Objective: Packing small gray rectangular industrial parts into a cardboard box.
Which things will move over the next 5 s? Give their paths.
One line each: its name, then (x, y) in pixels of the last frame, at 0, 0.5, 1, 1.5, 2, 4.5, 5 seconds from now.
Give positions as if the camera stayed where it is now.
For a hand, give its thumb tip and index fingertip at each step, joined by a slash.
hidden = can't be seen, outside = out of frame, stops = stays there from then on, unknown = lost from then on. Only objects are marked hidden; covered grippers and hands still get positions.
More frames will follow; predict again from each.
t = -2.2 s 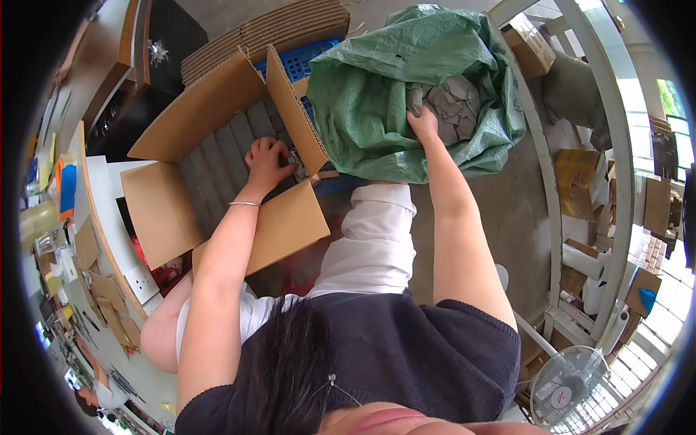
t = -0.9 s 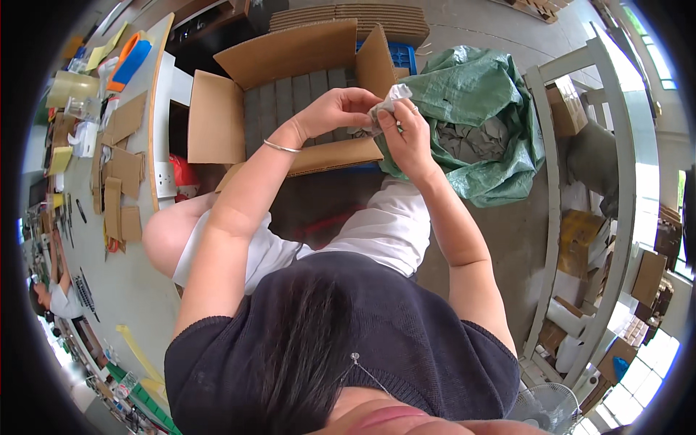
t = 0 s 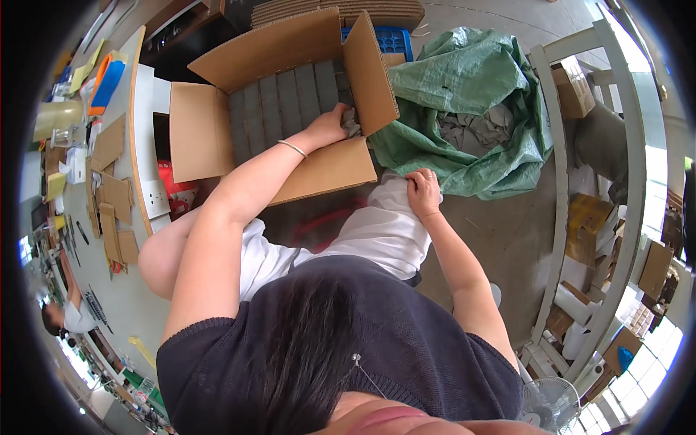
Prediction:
left hand: (344, 132)/(348, 110) (347, 131)/(350, 112) (351, 131)/(354, 116) (357, 131)/(355, 127) (347, 125)/(342, 113) unknown

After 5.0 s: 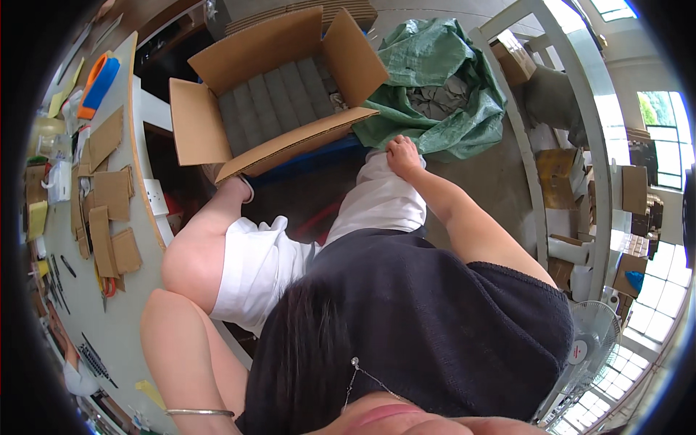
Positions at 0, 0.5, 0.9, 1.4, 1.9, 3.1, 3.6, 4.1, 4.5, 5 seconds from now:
right hand: (390, 151)/(389, 151) (382, 158)/(375, 157) (303, 109)/(296, 87) (307, 128)/(293, 93) (307, 136)/(284, 101) (324, 127)/(313, 120) (327, 145)/(319, 142) (326, 126)/(318, 115) (353, 106)/(347, 101) (349, 109)/(348, 106)

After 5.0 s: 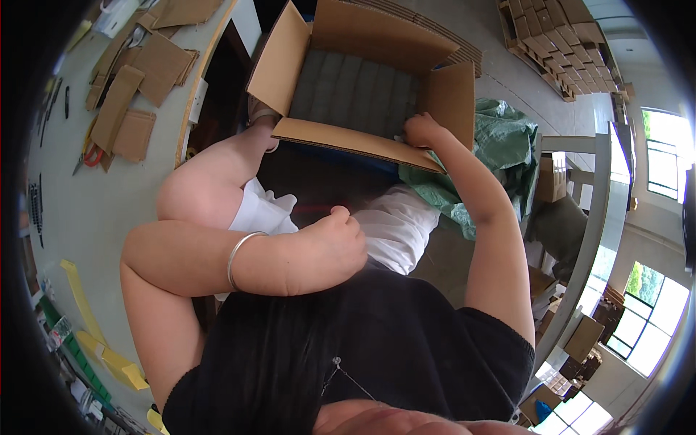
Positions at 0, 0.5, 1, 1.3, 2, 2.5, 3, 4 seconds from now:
left hand: (341, 260)/(349, 246) (335, 257)/(344, 245) (329, 257)/(343, 243) (322, 255)/(337, 239) (321, 227)/(336, 204) (332, 224)/(339, 205) (370, 222)/(368, 202) (146, 364)/(149, 377)
right hand: (410, 141)/(411, 136) (403, 141)/(409, 125) (402, 135)/(405, 129) (392, 132)/(393, 128) (466, 166)/(490, 162) (452, 177)/(452, 180) (456, 168)/(464, 162) (387, 165)/(380, 160)

